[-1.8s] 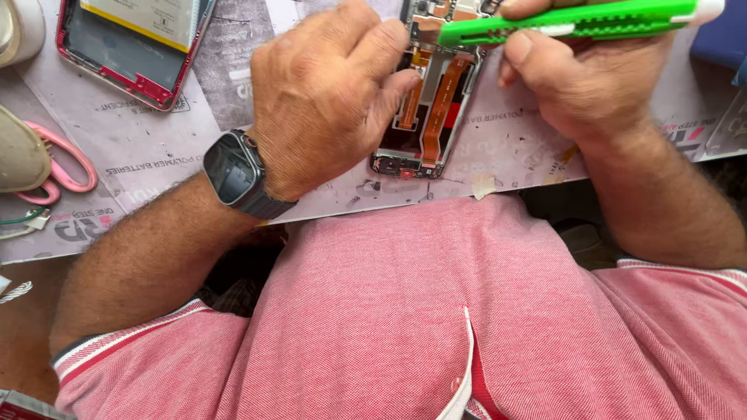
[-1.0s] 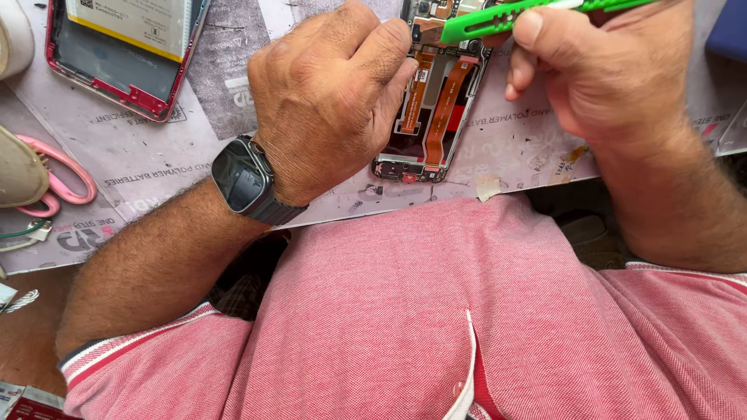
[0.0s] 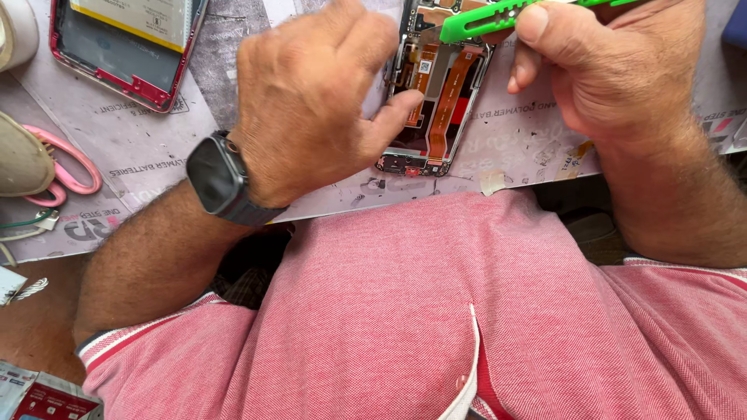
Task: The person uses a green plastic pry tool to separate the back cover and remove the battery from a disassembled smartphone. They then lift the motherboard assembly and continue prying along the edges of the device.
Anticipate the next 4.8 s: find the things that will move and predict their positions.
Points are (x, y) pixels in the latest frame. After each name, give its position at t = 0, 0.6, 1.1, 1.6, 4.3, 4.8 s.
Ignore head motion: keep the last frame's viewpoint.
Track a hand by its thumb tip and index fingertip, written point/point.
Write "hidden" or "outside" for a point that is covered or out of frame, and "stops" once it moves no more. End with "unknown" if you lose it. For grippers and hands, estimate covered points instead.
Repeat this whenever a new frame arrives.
green utility knife: (519, 10) (467, 20) hidden hidden (537, 23) (543, 22)
left hand: (412, 99)/(385, 55) (393, 81)/(374, 85) (406, 91)/(375, 79) (382, 82)/(371, 80) unknown
right hand: (531, 13)/(537, 34) (569, 8)/(559, 26) outside/(576, 31) outside/(578, 20) (478, 63)/(505, 33) (487, 57)/(512, 25)

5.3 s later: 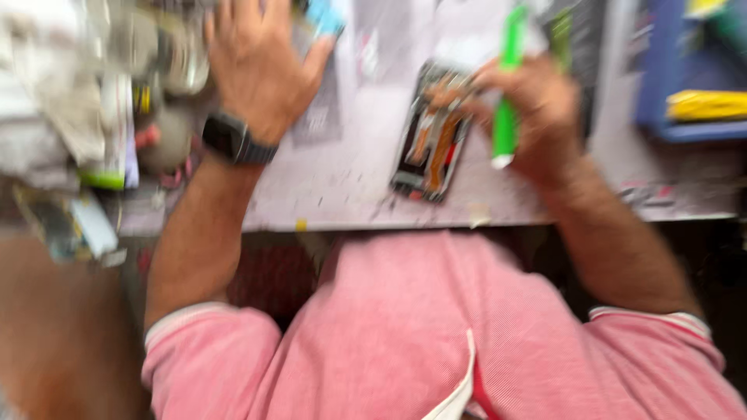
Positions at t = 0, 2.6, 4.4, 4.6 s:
green utility knife: (509, 84) hidden (497, 126) (488, 110)
left hand: (325, 38)/(287, 4) (403, 75)/(471, 96) (415, 141)/(443, 121) (415, 144)/(448, 98)

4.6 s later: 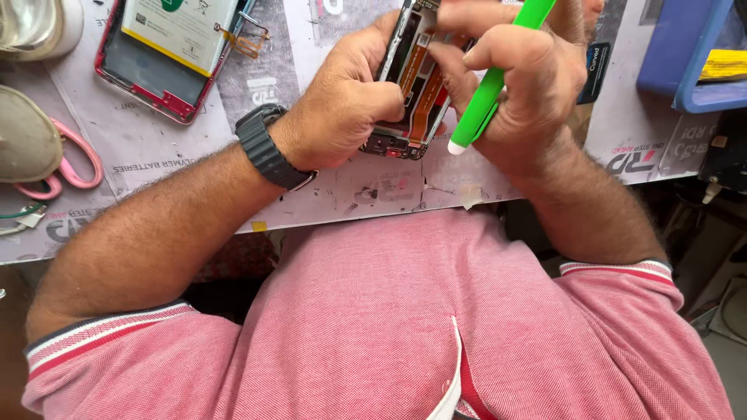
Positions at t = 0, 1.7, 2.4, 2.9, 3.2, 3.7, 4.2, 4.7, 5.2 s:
green utility knife: (504, 61) (573, 127) (547, 61) (588, 26) (564, 30) (559, 38) (555, 46) (550, 55) (548, 58)
opened smartphone chassis with orange flex cables: (423, 64) (409, 93) (423, 58) (430, 59) (429, 62) (423, 83) (425, 79) (430, 57) (428, 64)
left hand: (401, 99)/(443, 37) (379, 67)/(414, 75) (393, 75)/(450, 11) (406, 94)/(451, 26) (411, 89)/(441, 33) (410, 90)/(437, 59) (418, 93)/(435, 63) (435, 75)/(421, 10) (436, 63)/(424, 19)
right hand: (441, 46)/(483, 59) (501, 109)/(528, 110) (498, 41)/(524, 47) (508, 25)/(544, 12) (487, 42)/(511, 35) unknown

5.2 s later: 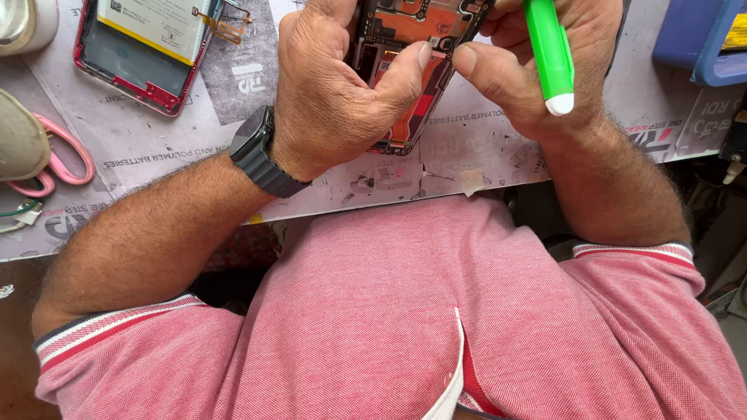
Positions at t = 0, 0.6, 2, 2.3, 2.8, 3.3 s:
green utility knife: (547, 41) (548, 46) (530, 58) (524, 56) stops
left hand: (423, 51)/(406, 2) (422, 55)/(412, 19) (422, 54)/(410, 36) (422, 53)/(415, 22) (422, 60)/(407, 27) (417, 61)/(403, 29)
right hand: (462, 58)/(477, 16) (459, 62)/(481, 24) (457, 63)/(467, 38) (450, 63)/(462, 34) stops

